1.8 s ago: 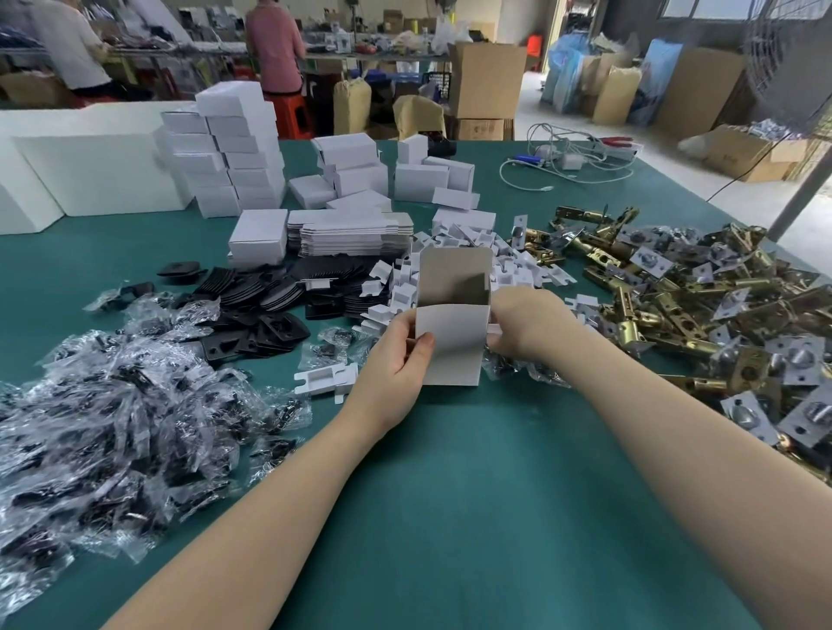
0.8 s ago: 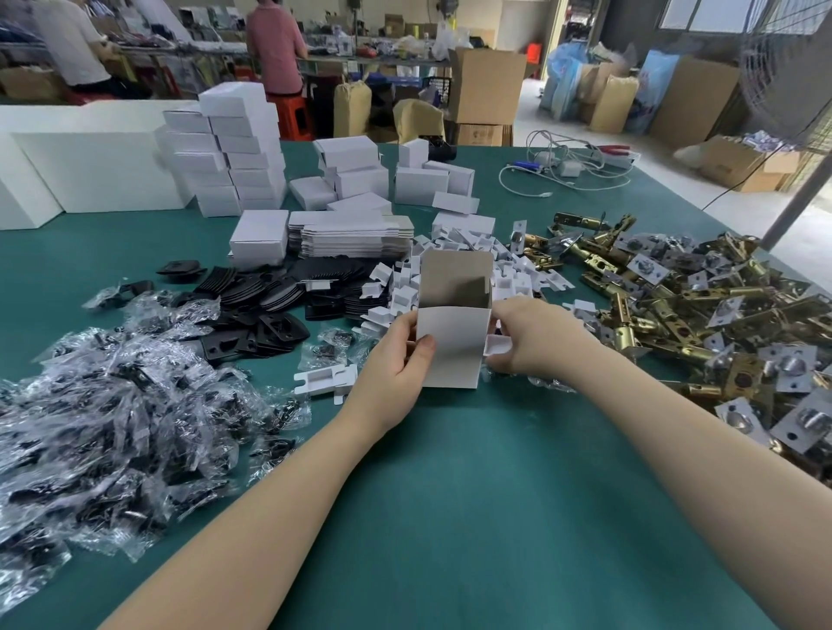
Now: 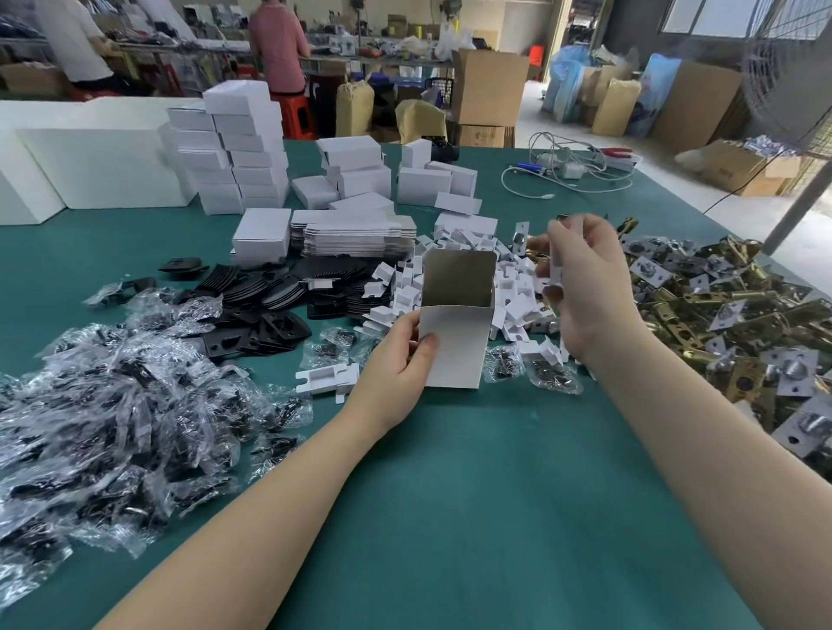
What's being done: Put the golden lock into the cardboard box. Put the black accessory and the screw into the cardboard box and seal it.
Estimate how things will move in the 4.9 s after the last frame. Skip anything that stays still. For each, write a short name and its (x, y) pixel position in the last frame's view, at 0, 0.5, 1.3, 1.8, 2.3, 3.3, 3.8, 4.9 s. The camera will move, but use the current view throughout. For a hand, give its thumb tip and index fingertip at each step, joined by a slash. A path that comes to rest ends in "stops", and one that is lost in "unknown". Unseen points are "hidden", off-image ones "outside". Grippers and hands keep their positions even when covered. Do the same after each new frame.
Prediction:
white plastic insert: (555, 262) (489, 251) hidden hidden hidden hidden hidden hidden
black strike plate: hidden hidden hidden hidden hidden (299, 246) (325, 276) (482, 284)
left hand: (430, 336)/(438, 319) (442, 343)/(441, 326) (445, 342)/(451, 319) (398, 346)/(412, 291) (299, 304)/(295, 280) (299, 233)/(303, 229) (340, 294)/(336, 267) (477, 282)/(487, 282)
right hand: (550, 230)/(549, 223) (481, 233)/(484, 204) (494, 309)/(479, 287) (467, 364)/(476, 319) (465, 359)/(474, 317) (464, 351)/(475, 318) (463, 351)/(475, 318) (468, 347)/(470, 323)

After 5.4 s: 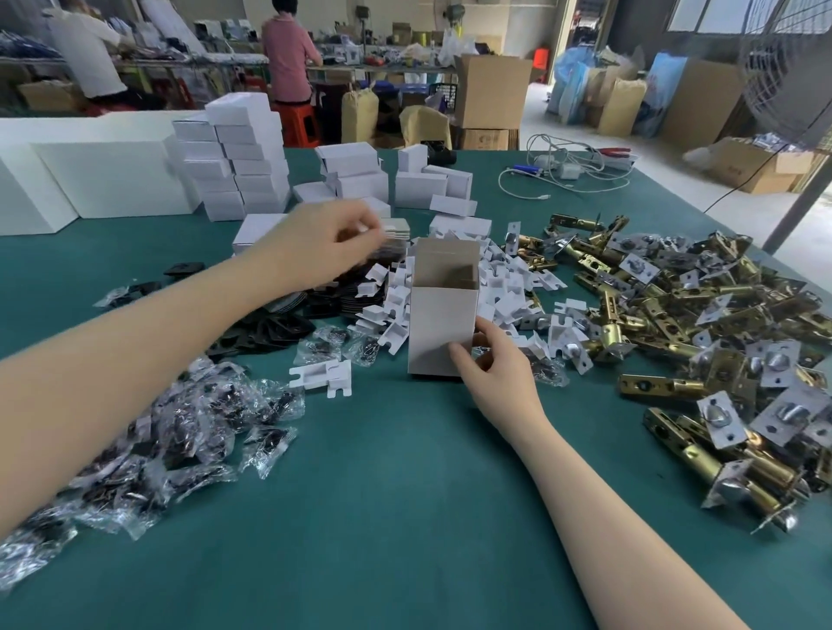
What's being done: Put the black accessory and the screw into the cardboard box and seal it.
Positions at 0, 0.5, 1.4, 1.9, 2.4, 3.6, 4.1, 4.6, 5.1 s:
white cardboard box: (443, 318) (442, 318) (442, 319) (442, 318) (443, 321) (443, 329) (440, 331) (436, 339) (435, 338)
small bag of screws: hidden hidden (308, 296) (402, 300) (442, 242) hidden hidden hidden hidden
left hand: (387, 233)/(386, 242) (269, 360)/(267, 372) (295, 295)/(307, 286) (380, 310)/(399, 285) (429, 227)/(442, 221) (423, 298)/(422, 275) (418, 295)/(429, 258) (429, 314)/(435, 293) (427, 299)/(433, 286)
right hand: (455, 344)/(460, 316) (456, 343)/(462, 316) (455, 342)/(463, 315) (454, 343)/(462, 316) (455, 344)/(457, 318) (478, 298)/(473, 283) (473, 298)/(462, 272) (464, 319)/(460, 307) (460, 301)/(465, 293)

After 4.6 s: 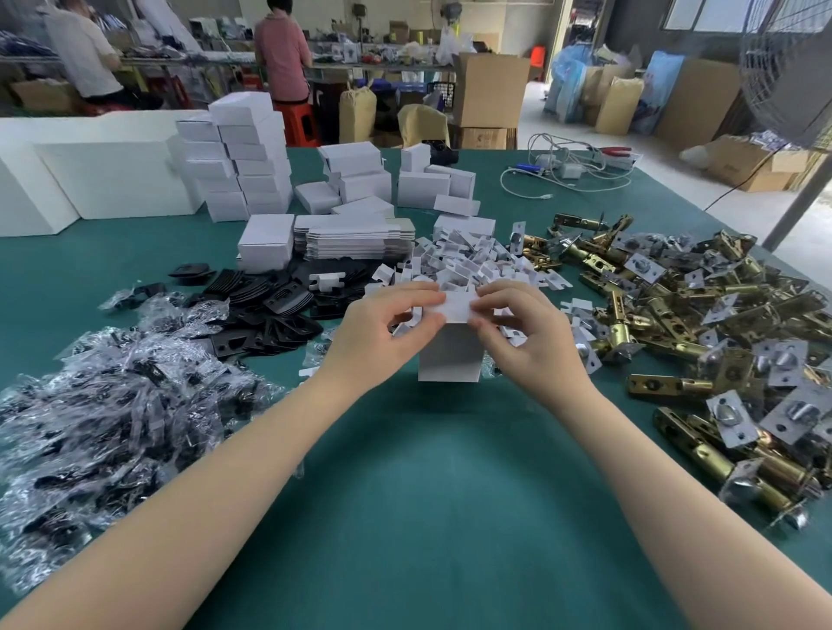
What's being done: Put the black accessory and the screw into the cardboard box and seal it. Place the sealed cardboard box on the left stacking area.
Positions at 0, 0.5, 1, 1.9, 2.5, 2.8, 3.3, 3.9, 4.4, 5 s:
white cardboard box: (451, 340) (451, 340) (454, 341) (401, 258) (268, 219) stops
white cardboard box: hidden hidden hidden hidden (345, 220) (345, 220) (367, 224) (440, 272) (449, 287) (456, 304)
left hand: (441, 315)/(447, 294) (439, 300)/(445, 287) (437, 304)/(443, 288) (385, 231)/(382, 231) (252, 205)/(241, 231) (284, 196)/(263, 171) (331, 230)/(339, 239) (417, 300)/(417, 297) (431, 327)/(426, 294) (442, 350)/(423, 281)
right hand: (474, 320)/(471, 307) (471, 302)/(477, 294) (472, 305)/(478, 298) (517, 319)/(507, 314) (488, 325)/(484, 328) (482, 332)/(478, 333) (479, 336)/(477, 335) (489, 322)/(516, 292) (456, 349)/(479, 302) (495, 342)/(499, 306)

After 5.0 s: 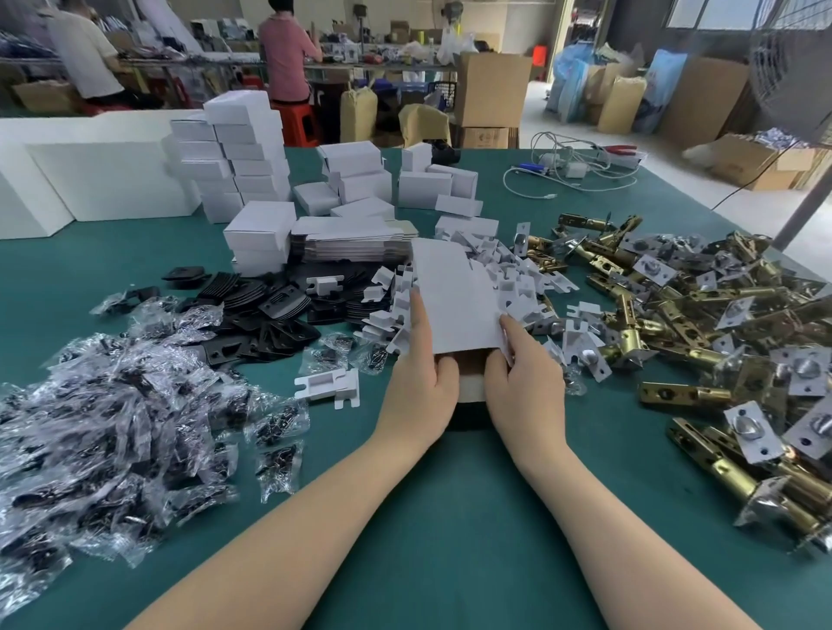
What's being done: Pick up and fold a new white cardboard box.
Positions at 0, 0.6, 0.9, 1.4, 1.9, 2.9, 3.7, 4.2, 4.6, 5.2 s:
white cardboard box: (459, 309) (472, 311) (447, 314) (473, 340) (464, 361) (469, 299) (465, 321) (465, 326) (453, 317) (468, 318)
left hand: (445, 357)/(424, 285) (467, 333)/(451, 298) (423, 324)/(406, 294) (441, 332)/(437, 356) (433, 324)/(427, 341) (469, 363)/(447, 302) (434, 341)/(446, 316) (457, 364)/(441, 349) (439, 343)/(425, 331) (460, 363)/(450, 333)
right hand: (500, 349)/(504, 310) (502, 337)/(482, 320) (467, 351)/(458, 331) (505, 328)/(504, 364) (511, 331)/(512, 368) (478, 347)/(493, 311) (497, 340)/(490, 312) (486, 351)/(491, 334) (482, 381)/(467, 362) (480, 351)/(494, 324)

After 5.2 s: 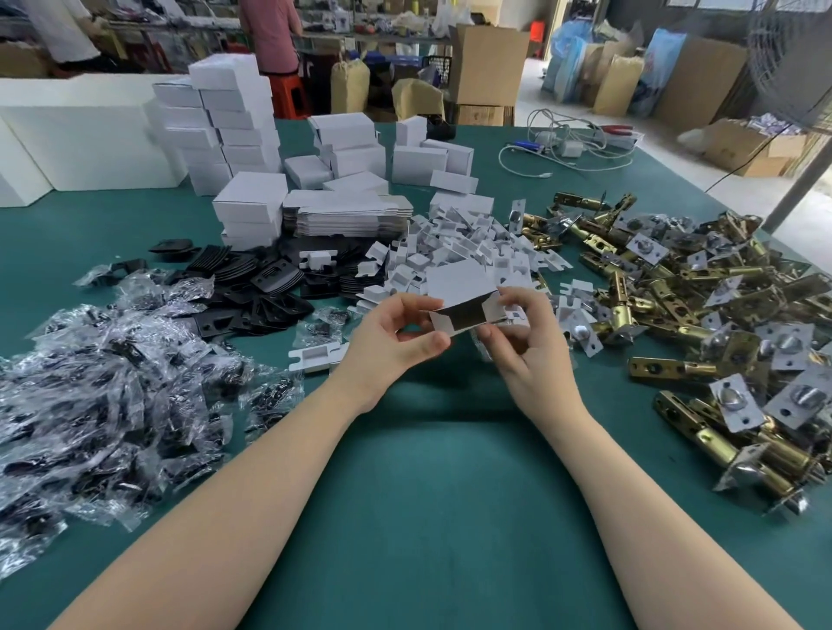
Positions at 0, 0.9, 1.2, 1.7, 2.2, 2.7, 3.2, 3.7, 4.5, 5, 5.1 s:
white cardboard box: (463, 291) (461, 286) (463, 285) (462, 294) (444, 291) (463, 331) (463, 326) (463, 326) (450, 311) (450, 306) (458, 310)
left hand: (455, 335)/(444, 307) (447, 331)/(454, 307) (449, 322)/(457, 311) (449, 316)/(455, 291) (477, 359)/(489, 300) (466, 375)/(453, 289) (466, 368)/(448, 290) (456, 370)/(446, 290) (458, 354)/(426, 276) (464, 349)/(420, 262) (478, 348)/(422, 259)
right hand: (474, 325)/(489, 298) (479, 320)/(478, 316) (482, 313)/(482, 309) (475, 311)/(490, 301) (487, 310)/(510, 283) (495, 304)/(501, 269) (510, 294)/(509, 273) (506, 298)/(511, 274) (485, 313)/(496, 278) (480, 349)/(477, 274) (493, 337)/(481, 289)

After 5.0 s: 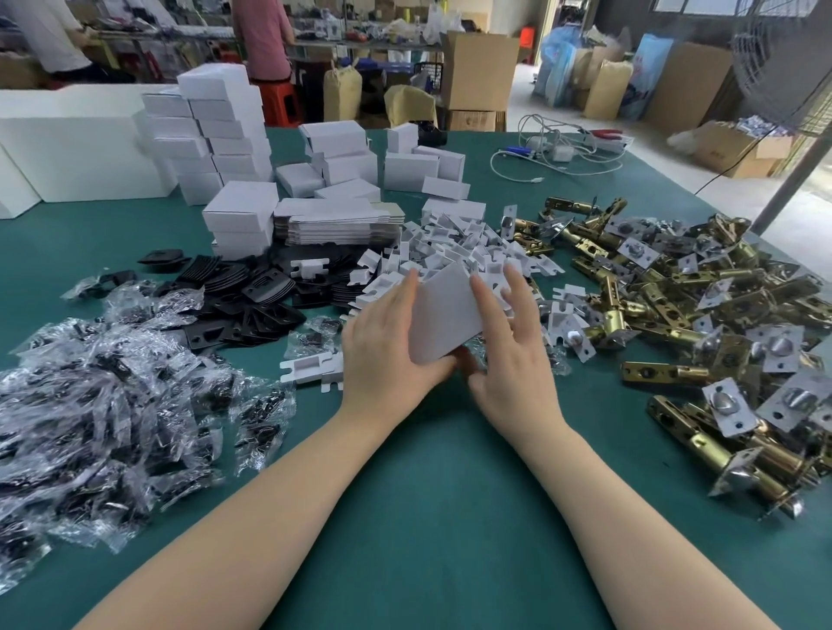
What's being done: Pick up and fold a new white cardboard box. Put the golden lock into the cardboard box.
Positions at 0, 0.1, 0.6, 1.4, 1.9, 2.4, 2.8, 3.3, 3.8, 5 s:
white cardboard box: (442, 314) (451, 318) (462, 309) (477, 332) (475, 329) (476, 328) (476, 329) (475, 328) (464, 334) (458, 334)
golden door latch: (729, 374) (729, 374) (729, 374) (722, 389) (610, 358) (753, 494) (727, 395) (688, 282) (482, 260) hidden
golden door latch: (695, 439) (695, 439) (695, 439) (695, 439) (695, 439) (695, 439) (652, 409) (593, 411) stops
left hand: (457, 357)/(412, 270) (471, 356)/(413, 267) (450, 333)/(432, 286) (459, 355)/(446, 325) (456, 352)/(442, 323) (457, 351)/(443, 322) (458, 350)/(444, 321) (456, 351)/(443, 322) (448, 352)/(446, 318) (441, 349)/(439, 322)
right hand: (473, 356)/(469, 281) (486, 344)/(472, 297) (469, 330)/(477, 315) (649, 365)/(674, 369) (605, 320)/(622, 335) (718, 443)/(738, 446) (710, 363)/(716, 362) (697, 256)/(702, 249) (507, 225)/(500, 215) (505, 328)/(514, 316)

